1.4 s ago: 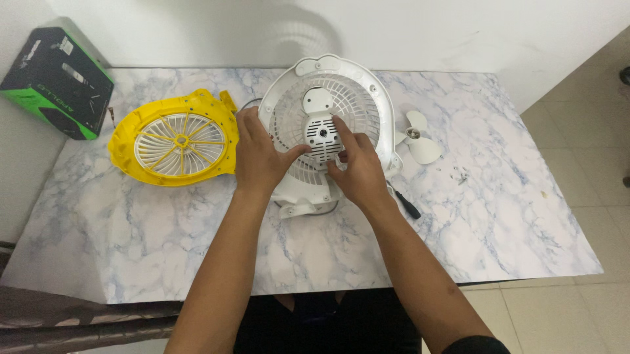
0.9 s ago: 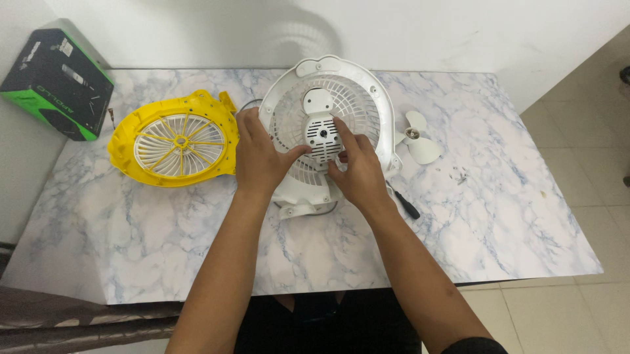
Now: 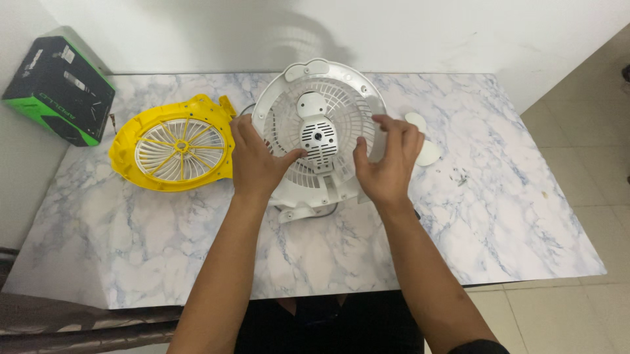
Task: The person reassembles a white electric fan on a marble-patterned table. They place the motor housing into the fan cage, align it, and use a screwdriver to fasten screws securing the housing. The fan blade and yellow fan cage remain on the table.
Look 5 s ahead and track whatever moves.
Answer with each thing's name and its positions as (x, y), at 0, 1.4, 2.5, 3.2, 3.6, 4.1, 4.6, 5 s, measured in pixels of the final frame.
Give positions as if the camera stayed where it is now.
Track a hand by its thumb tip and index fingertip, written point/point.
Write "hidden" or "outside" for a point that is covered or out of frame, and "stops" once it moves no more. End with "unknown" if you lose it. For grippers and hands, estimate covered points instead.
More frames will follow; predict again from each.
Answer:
right hand: (361, 141)/(376, 117) (339, 157)/(373, 125) (310, 168)/(343, 126) stops

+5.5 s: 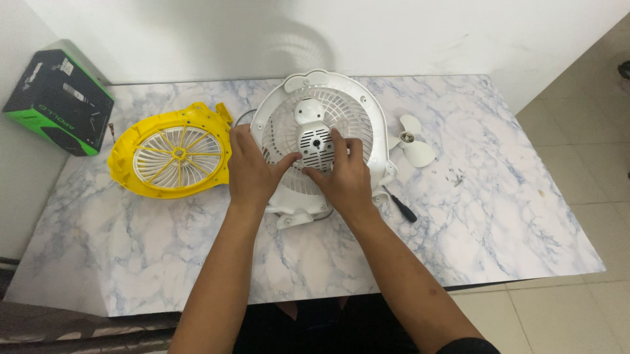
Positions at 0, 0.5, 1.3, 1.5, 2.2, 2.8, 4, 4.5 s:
right hand: (306, 173)/(334, 128) (306, 179)/(333, 129) (354, 157)/(381, 123) (344, 159)/(379, 130) (335, 160)/(380, 135) (335, 158)/(381, 137) (356, 145)/(379, 134) (426, 167)/(423, 160)

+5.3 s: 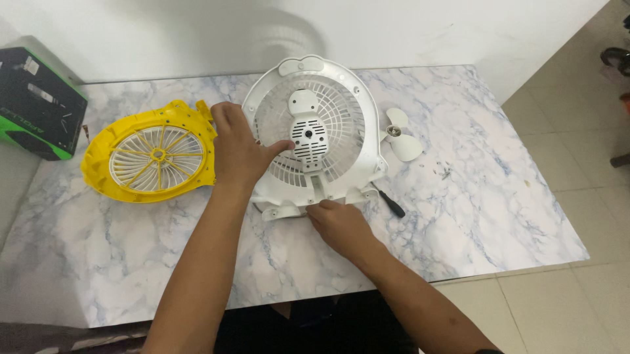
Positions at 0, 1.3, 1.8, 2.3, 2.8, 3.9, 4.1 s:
black-handled screwdriver: (389, 202) hidden hidden hidden hidden (386, 195) (401, 187)
right hand: (311, 218)/(310, 211) (350, 182)/(349, 182) (314, 109)/(312, 104) (314, 106)/(314, 101) (314, 107)/(317, 104) (389, 208)/(399, 197) (400, 198)/(408, 194)

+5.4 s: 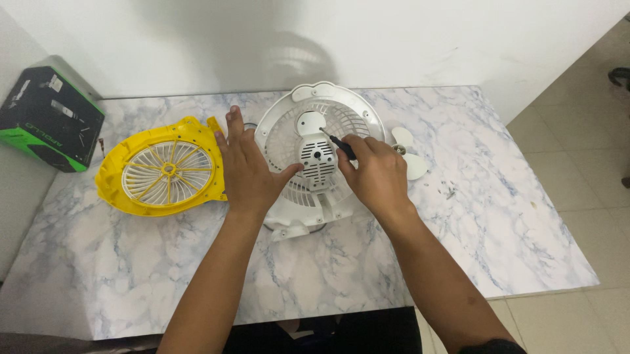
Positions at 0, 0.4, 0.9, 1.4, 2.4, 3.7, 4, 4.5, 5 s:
black-handled screwdriver: (339, 143) (336, 140) (335, 136) (341, 133) (338, 133) (331, 133) stops
left hand: (300, 167)/(253, 128) (301, 168)/(251, 128) (301, 167)/(251, 129) (300, 168)/(252, 133) (299, 171)/(253, 111) (300, 172)/(258, 112) (301, 172)/(260, 111) (302, 172)/(263, 110) (303, 173)/(265, 112)
right hand: (340, 152)/(347, 139) (337, 150)/(348, 141) (335, 141)/(349, 137) (340, 141)/(350, 130) (335, 139)/(348, 128) (328, 140)/(345, 136) (342, 145)/(339, 122) (344, 147)/(340, 119) (332, 138)/(336, 123)

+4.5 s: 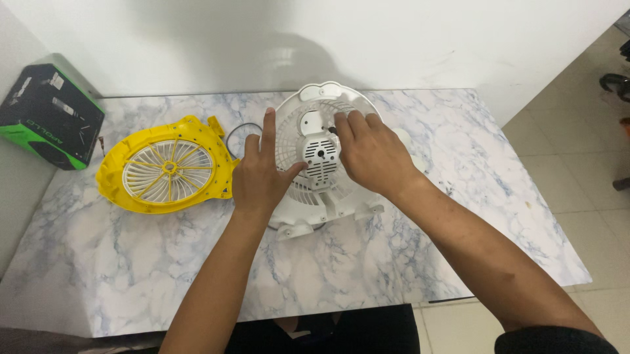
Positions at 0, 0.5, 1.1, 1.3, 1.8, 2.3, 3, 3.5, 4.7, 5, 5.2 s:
right hand: (348, 146)/(344, 119) (336, 138)/(340, 122) (336, 141)/(356, 136) (338, 144)/(352, 135) (347, 148)/(349, 122) (338, 139)/(358, 135) (350, 145)/(357, 137) (334, 137)/(348, 128) (335, 144)/(349, 138) (349, 139)/(350, 132) (338, 140)/(347, 134)

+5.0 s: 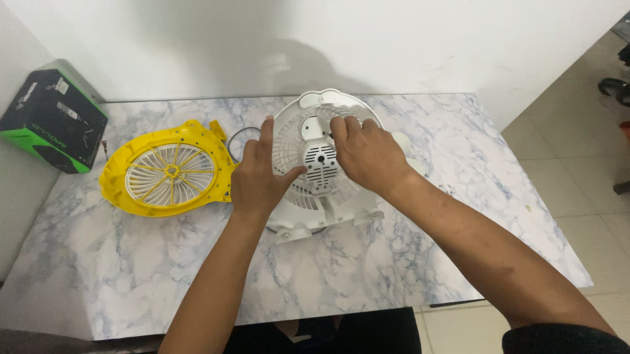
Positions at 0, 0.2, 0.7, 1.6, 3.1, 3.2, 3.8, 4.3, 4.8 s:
black-handled screwdriver: (332, 136) (328, 135) (335, 136) (438, 165) (403, 225) stops
small silver screw: hidden hidden hidden hidden (454, 200) (457, 200) (353, 172) (334, 164) (331, 162)
left hand: (305, 175)/(266, 118) (305, 174)/(268, 118) (305, 174)/(268, 117) (302, 173)/(259, 117) (296, 153)/(265, 109) (287, 144)/(263, 109) (269, 138)/(255, 115) stops
right hand: (346, 141)/(347, 134) (335, 142)/(344, 136) (342, 142)/(354, 136) (443, 169)/(448, 169) (455, 204)/(461, 203) (459, 203)/(465, 202) (360, 177)/(364, 170) (338, 171)/(340, 162) (337, 167)/(339, 158)

